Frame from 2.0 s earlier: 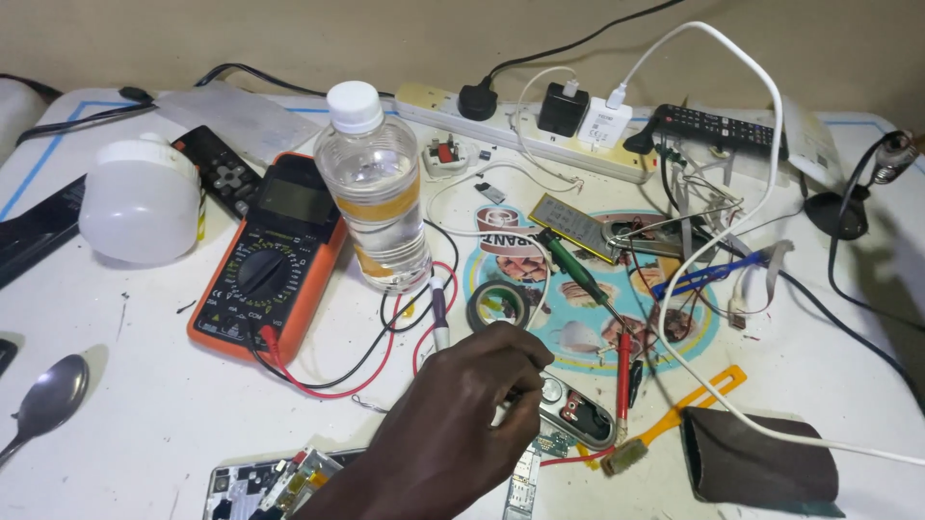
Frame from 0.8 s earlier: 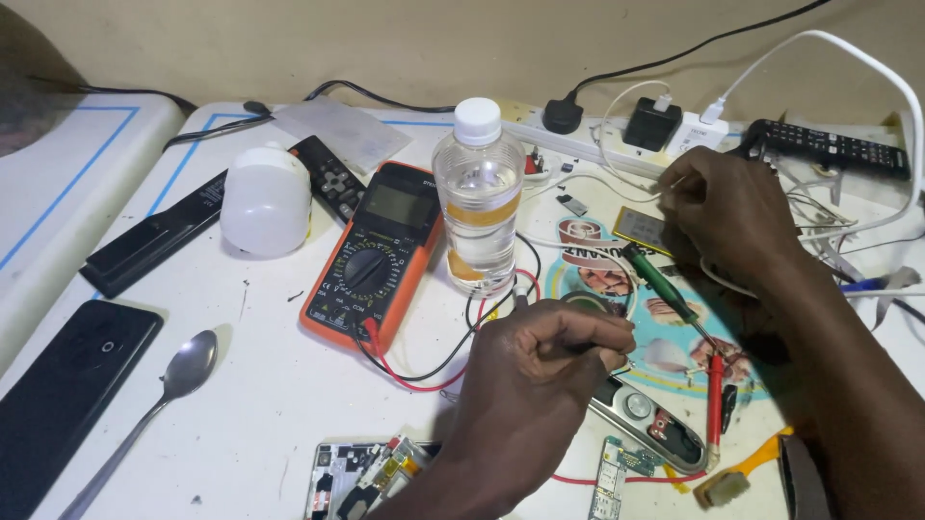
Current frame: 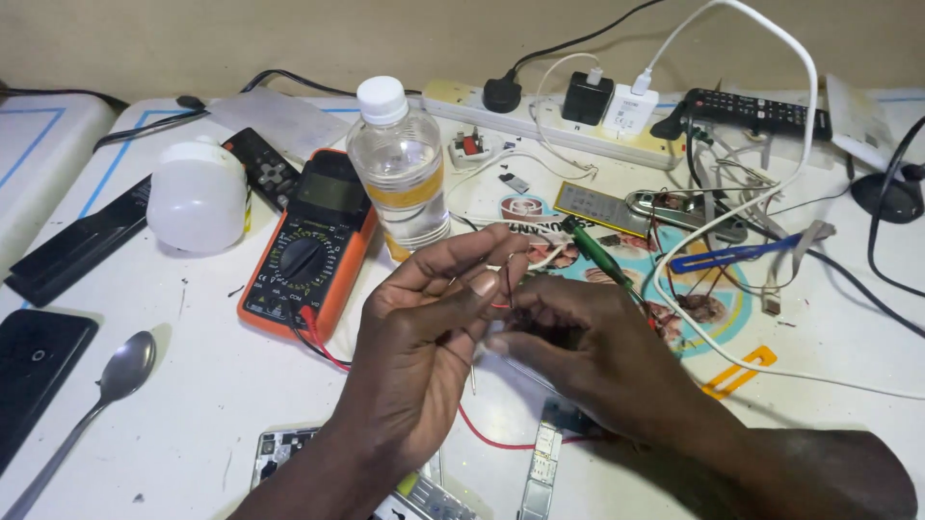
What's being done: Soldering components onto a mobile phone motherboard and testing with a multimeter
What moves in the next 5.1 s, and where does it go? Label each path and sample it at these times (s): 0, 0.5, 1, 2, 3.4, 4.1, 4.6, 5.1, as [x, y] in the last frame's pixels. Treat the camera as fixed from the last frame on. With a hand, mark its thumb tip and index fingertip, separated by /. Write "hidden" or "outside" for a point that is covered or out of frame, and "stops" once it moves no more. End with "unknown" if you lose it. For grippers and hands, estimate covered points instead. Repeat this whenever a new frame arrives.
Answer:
long narrow phone motherboard: [545, 459] [549, 470] [531, 432] [486, 402] [516, 341] [492, 341] [494, 343] [505, 384]
black USB plug with short red and black wires: [506, 300] [657, 226] [620, 257] [591, 299] [618, 306] [615, 314] [602, 327] [613, 301]
short white cable with stripped ends: [528, 231] [522, 231] [521, 225] [506, 230] [518, 229] [526, 230] [521, 238] [520, 239]
left hand: [496, 287]/[499, 236] [584, 441]/[535, 395] [574, 376]/[549, 361] [538, 316]/[531, 321] [575, 342]/[564, 337] [561, 329]/[554, 332] [559, 331]/[550, 343] [560, 323]/[569, 337]
right hand: [496, 345]/[496, 327] [638, 229]/[597, 240] [625, 259]/[594, 261] [594, 308]/[566, 300] [628, 303]/[600, 304] [620, 317]/[599, 313] [606, 334]/[584, 326] [619, 301]/[593, 300]

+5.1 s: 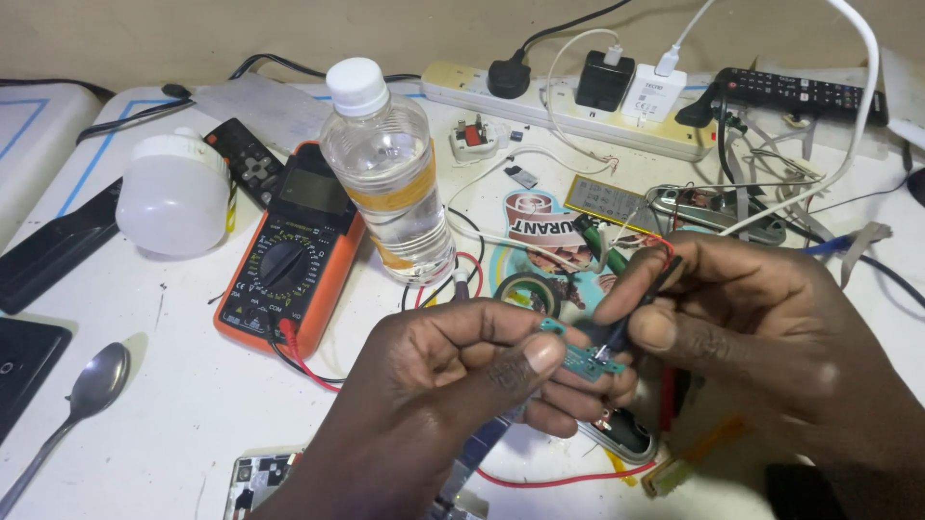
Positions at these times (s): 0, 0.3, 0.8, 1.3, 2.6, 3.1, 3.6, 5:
long narrow phone motherboard: [499, 419] [539, 410] [587, 372] [637, 365] hidden hidden [617, 419] [494, 410]
black USB plug with short red and black wires: [629, 321] [675, 306] [752, 254] [706, 254] hidden hidden [628, 334] [586, 301]
short white cable with stripped ends: [520, 246] [536, 252] [576, 231] [593, 218] hidden hidden [515, 277] [498, 278]
left hand: [564, 350]/[575, 363] [560, 350]/[594, 368] [543, 363]/[593, 348] [589, 415]/[606, 344] unknown
right hand: [636, 323]/[605, 317] [693, 304]/[655, 297] [765, 237]/[738, 237] [720, 263]/[695, 236] unknown

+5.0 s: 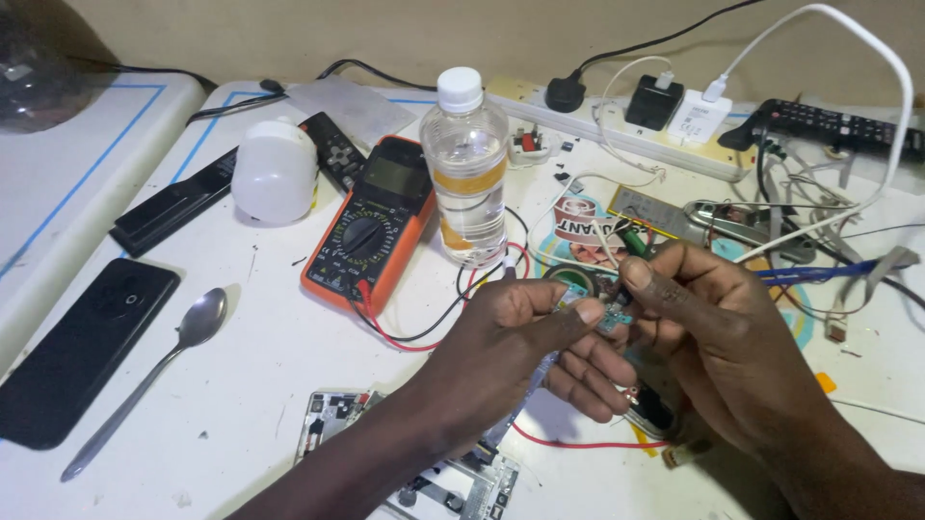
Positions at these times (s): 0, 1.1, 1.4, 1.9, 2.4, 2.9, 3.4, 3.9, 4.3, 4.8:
long narrow phone motherboard: [549, 361] [543, 345] [583, 305] [610, 249] [523, 273] [517, 287] [496, 297] [496, 298] [493, 298] [390, 212]
black USB plug with short red and black wires: [633, 282] [654, 253] [674, 264] [738, 218] [653, 280] [641, 281] [637, 284] [647, 285] [650, 286] [631, 289]
short white cable with stripped ends: [556, 257] [566, 256] [583, 251] [652, 207] [621, 218] [616, 206] [625, 202] [631, 206] [626, 224] [593, 250]
left hand: [606, 307]/[615, 339] [589, 285]/[626, 312] [614, 319]/[626, 269] [579, 272]/[483, 184] [576, 273]/[598, 247] [587, 292]/[585, 279] [591, 293]/[586, 280] [605, 296]/[604, 280] [605, 298]/[605, 281] [501, 213]/[492, 192]
right hand: [635, 274]/[655, 298] [656, 281]/[658, 268] [659, 266]/[632, 253] [742, 229]/[734, 202] [665, 284]/[656, 254] [630, 291]/[641, 271] [624, 296]/[640, 275] [638, 303]/[655, 283] [637, 303]/[655, 289] [634, 315]/[622, 294]

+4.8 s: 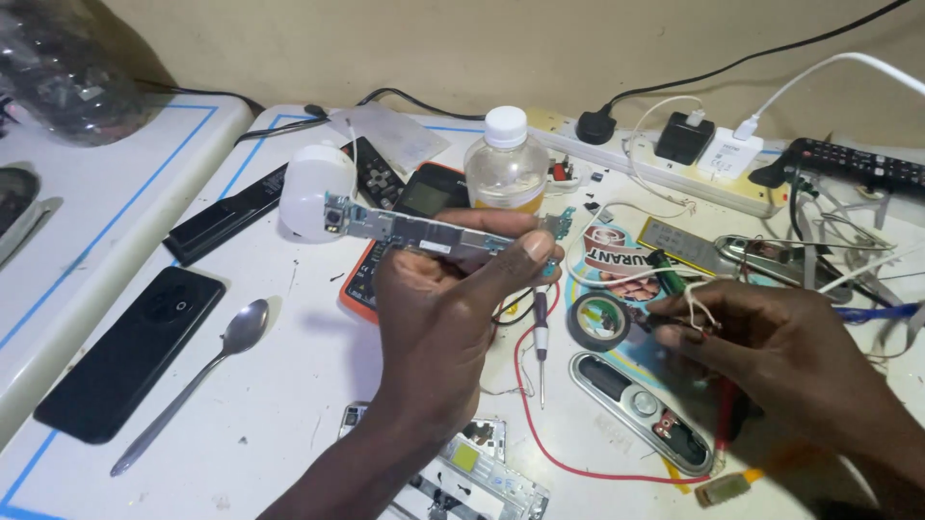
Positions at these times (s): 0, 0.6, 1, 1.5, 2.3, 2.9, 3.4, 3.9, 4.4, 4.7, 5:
long narrow phone motherboard: [438, 237] [562, 290] [587, 293] [588, 314] [727, 262] [776, 231] [748, 231] [722, 252] [692, 276] [695, 281] [693, 296]
phone screen frame with metal battery bay: [470, 488] [470, 488] [470, 488] outside [531, 428] [566, 384] [569, 369] [558, 368] [538, 364] [537, 368] [538, 375]
left hand: [544, 243]/[534, 222] [631, 343]/[628, 314] [545, 369]/[554, 305] outside/[424, 445] [550, 495]/[515, 377] [595, 385]/[542, 288] [588, 356]/[595, 302] [586, 351]/[602, 339] [586, 365]/[598, 343] [593, 371]/[601, 345] [594, 377]/[599, 355]
right hand: [663, 344]/[650, 323] [625, 370]/[621, 299] [619, 365]/[614, 326] [631, 382]/[605, 357] [767, 335]/[687, 275] [783, 319]/[754, 256] [746, 306]/[739, 267] [724, 332]/[729, 279] [689, 343]/[674, 298] [693, 361]/[678, 313] [699, 370]/[662, 303]

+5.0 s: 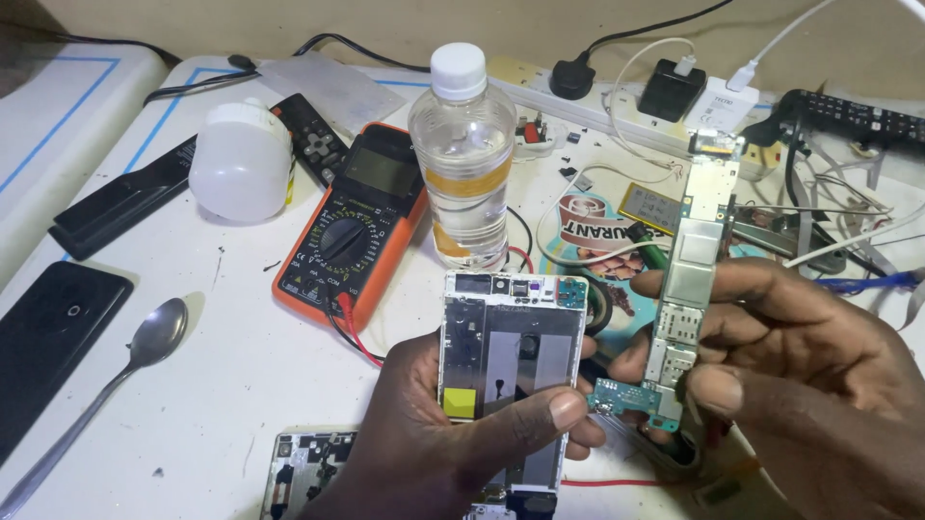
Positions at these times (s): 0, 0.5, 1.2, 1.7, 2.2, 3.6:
long narrow phone motherboard: [691, 280] [771, 283] [693, 375] [748, 310] [715, 301] [606, 377]
phone screen frame with metal battery bay: [509, 397] [517, 389] [507, 379] [500, 379] [491, 370] [604, 371]
left hand: [579, 399]/[583, 360] [562, 377]/[571, 356] [534, 337]/[562, 343] [521, 330]/[552, 322] [434, 270]/[543, 297] [531, 435]/[569, 247]
right hand: [698, 369]/[654, 287] [738, 316]/[721, 308] [653, 456]/[662, 318] [750, 314]/[715, 282] [732, 288]/[691, 295] [633, 403]/[641, 340]

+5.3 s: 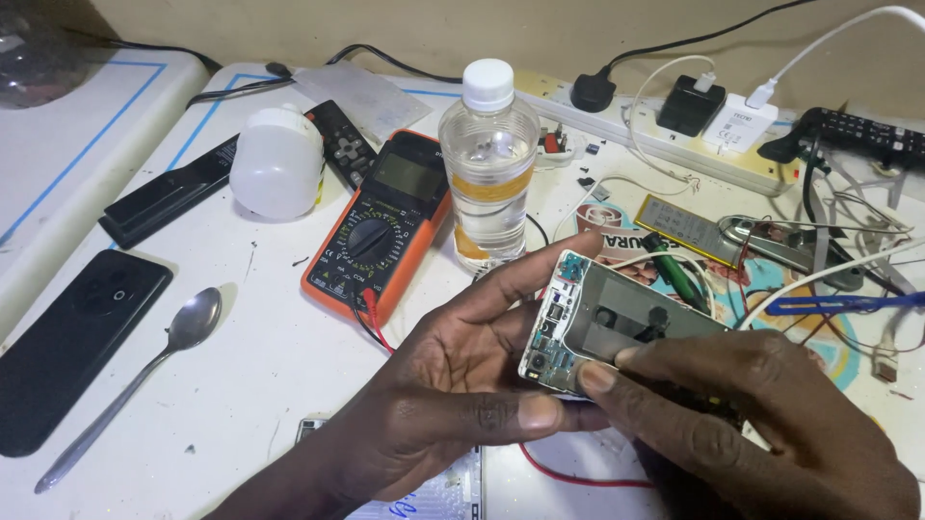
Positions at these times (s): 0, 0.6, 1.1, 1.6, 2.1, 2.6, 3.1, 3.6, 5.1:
long narrow phone motherboard: [636, 387] [629, 397] [610, 364] [601, 349] [595, 370] [598, 356] [609, 425] [619, 451] [591, 421]
phone screen frame with metal battery bay: [636, 339] [635, 348] [615, 320] [602, 306] [583, 322] [585, 314] [581, 395] [580, 419] [566, 396]
left hand: [551, 408]/[594, 242] [553, 355]/[586, 266] [506, 314]/[515, 256] [513, 326]/[513, 260] [558, 355]/[536, 283] [560, 357]/[545, 286] [607, 463]/[620, 390] [608, 443]/[648, 380] [584, 386]/[596, 362]
right hand: [628, 435]/[586, 374] [641, 465]/[593, 385] [799, 341]/[780, 276] [692, 374]/[723, 285] [672, 376]/[717, 290] [661, 363]/[681, 289] [646, 367]/[643, 342] [649, 357]/[634, 342] [612, 399]/[616, 329]

